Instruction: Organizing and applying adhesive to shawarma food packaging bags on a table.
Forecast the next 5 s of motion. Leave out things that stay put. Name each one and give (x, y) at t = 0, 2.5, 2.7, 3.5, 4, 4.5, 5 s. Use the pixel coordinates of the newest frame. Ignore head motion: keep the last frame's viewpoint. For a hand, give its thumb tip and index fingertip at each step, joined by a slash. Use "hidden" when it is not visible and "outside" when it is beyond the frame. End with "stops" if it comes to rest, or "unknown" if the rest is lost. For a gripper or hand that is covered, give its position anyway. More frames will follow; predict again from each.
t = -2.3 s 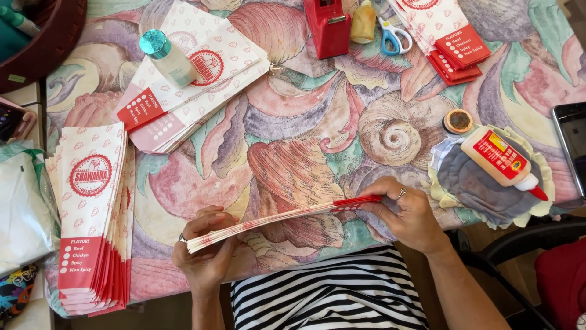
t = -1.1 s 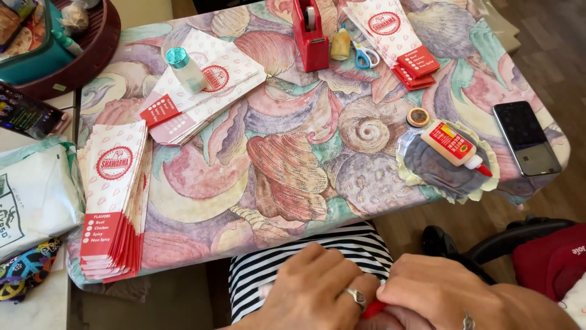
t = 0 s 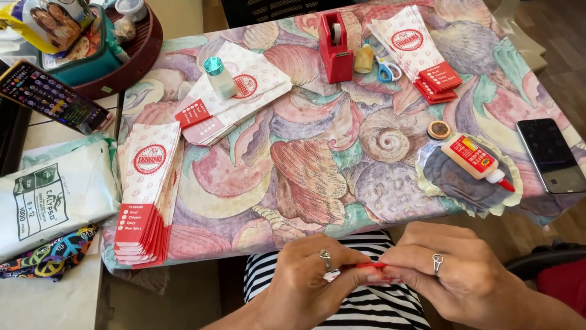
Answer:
thick stack of shawarma bags: (146, 191) (155, 181) (160, 188) (156, 193) stops
red and white shawarma bag: hidden hidden hidden (320, 158) (331, 156) (461, 100) (380, 134)
red and white shawarma bag: hidden hidden hidden (292, 163) (303, 153) (321, 161) (314, 146)
left hand: (379, 274)/(371, 262) (167, 223)/(154, 204) (191, 218)/(185, 202) (333, 237)/(294, 196) (316, 200)/(321, 179) (301, 182)/(309, 172) (319, 169)/(317, 153)

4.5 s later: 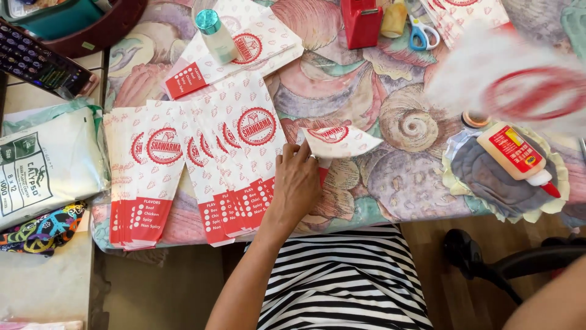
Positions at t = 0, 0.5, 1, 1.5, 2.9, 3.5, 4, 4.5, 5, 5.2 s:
red and white shawarma bag: (522, 87) (406, 121) (376, 137) (377, 141) (397, 141) (408, 140) (419, 137) stops
red and white shawarma bag: (331, 147) (325, 128) (320, 137) (320, 137) (325, 139) (346, 138) (377, 135) (378, 140) stops
left hand: (307, 169)/(317, 157) (328, 156)/(328, 136) (370, 196)/(373, 191) (387, 223)/(384, 216) (341, 214)/(346, 186) (382, 223)/(378, 194) (394, 221)/(399, 198) (385, 227)/(384, 215) (386, 216)/(381, 214) (388, 216)/(382, 213)
right hand: (474, 175)/(468, 174) (399, 196)/(393, 187) (399, 212)/(398, 207) (396, 218)/(395, 216) (415, 214)/(415, 199) (405, 227)/(407, 200) (417, 220)/(424, 196) (400, 225)/(399, 213) (399, 217)/(400, 212) (398, 211)/(401, 211)

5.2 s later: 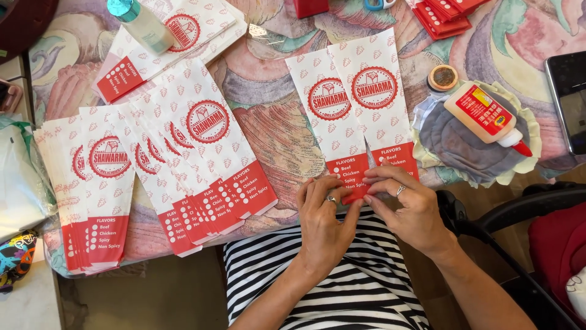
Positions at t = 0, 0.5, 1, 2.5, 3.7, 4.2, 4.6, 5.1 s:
red and white shawarma bag: (219, 142) (219, 142) (219, 142) (306, 129) (304, 129) (309, 129) stops
red and white shawarma bag: hidden hidden hidden (198, 146) (198, 146) (247, 139) (269, 137) (268, 138)
left hand: (356, 199)/(351, 196) (350, 200)/(350, 176) (354, 199)/(358, 173) (320, 213)/(315, 205) (301, 200)/(308, 193) (306, 204)/(287, 177) (322, 207)/(303, 178) (288, 221)/(284, 211)
right hand: (364, 194)/(368, 193) (398, 183)/(390, 174) (392, 187)/(390, 170) (332, 217)/(330, 208) (336, 200)/(329, 199) (338, 204)/(328, 192) (339, 203)/(325, 198) (299, 223)/(295, 210)

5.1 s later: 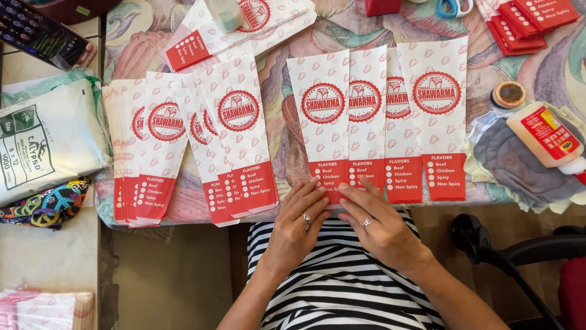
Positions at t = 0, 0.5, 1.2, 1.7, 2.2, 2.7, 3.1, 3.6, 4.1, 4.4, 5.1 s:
left hand: (329, 211)/(328, 200) (330, 209)/(328, 202) (329, 201)/(325, 202) (318, 197)/(322, 196) (260, 185)/(245, 172) (220, 185)/(216, 173) (221, 178)/(222, 185) (228, 182)/(214, 168) (159, 166)/(145, 157) outside outside
right hand: (341, 215)/(341, 201) (339, 208)/(339, 202) (338, 200)/(340, 200) (342, 197)/(341, 199) (342, 199)/(337, 196) (343, 200)/(338, 193) (343, 203)/(334, 193) (258, 191)/(245, 173) (256, 190)/(245, 168) (261, 189)/(248, 164) (221, 185)/(222, 146)

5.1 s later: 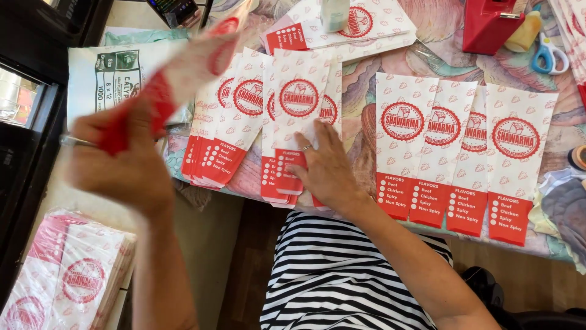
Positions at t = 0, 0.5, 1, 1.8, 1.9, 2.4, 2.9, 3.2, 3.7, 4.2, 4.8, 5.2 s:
red and white shawarma bag: hidden (324, 138) (335, 149) (395, 128) (389, 134) (379, 138) (365, 140) stops
red and white shawarma bag: hidden hidden hidden hidden hidden (289, 129) (289, 129) (289, 129) (289, 129) (289, 129) (289, 129) (319, 131)
left hand: (142, 97)/(124, 109) (321, 197)/(307, 187) (306, 151)/(310, 153) (357, 152)/(289, 107) (349, 151)/(284, 108) (275, 133)/(244, 102) (358, 197)/(360, 181) (360, 200)/(364, 186) (358, 213)/(357, 210) (359, 205)/(356, 204) (330, 192)/(341, 192) (317, 187)/(324, 166)
right hand: (289, 168)/(299, 134) (324, 143)/(334, 129) (342, 142)/(346, 137) (408, 118)/(420, 114) (403, 122)/(415, 114) (393, 140)/(408, 118) (384, 141)/(402, 118) (391, 183)/(392, 179) (369, 214)/(369, 208) (371, 208)/(374, 209) (373, 210)/(371, 205) (375, 210)/(367, 194)

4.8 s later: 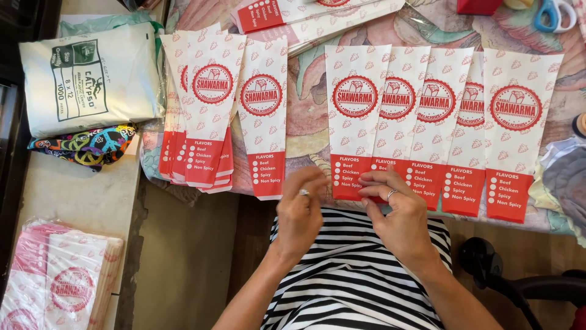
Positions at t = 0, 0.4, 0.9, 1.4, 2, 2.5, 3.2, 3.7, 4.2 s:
thick stack of shawarma bags: (197, 112) (197, 112) (197, 112) (197, 112) (197, 112) (197, 112) (202, 101) (194, 99) (186, 103)
red and white shawarma bag: (263, 118) (299, 119) (318, 113) (316, 114) (313, 115) stops
red and white shawarma bag: (209, 107) (209, 107) (209, 107) (209, 107) (209, 107) (209, 107) (205, 104) (188, 97) (251, 99)
left hand: (315, 183)/(326, 182) (302, 177)/(307, 156) (333, 169)/(327, 149) (313, 197)/(312, 181) (305, 195)/(307, 190) (310, 188)/(305, 181) (227, 145)/(161, 120) (189, 133)/(177, 133) (274, 153)/(262, 146)
right hand: (361, 198)/(359, 193) (364, 199)/(354, 183) (364, 198)/(354, 180) (319, 198)/(319, 185) (319, 196)/(320, 193) (320, 190)/(321, 188) (323, 191)/(320, 186) (321, 192)/(319, 187) (323, 193)/(314, 186)

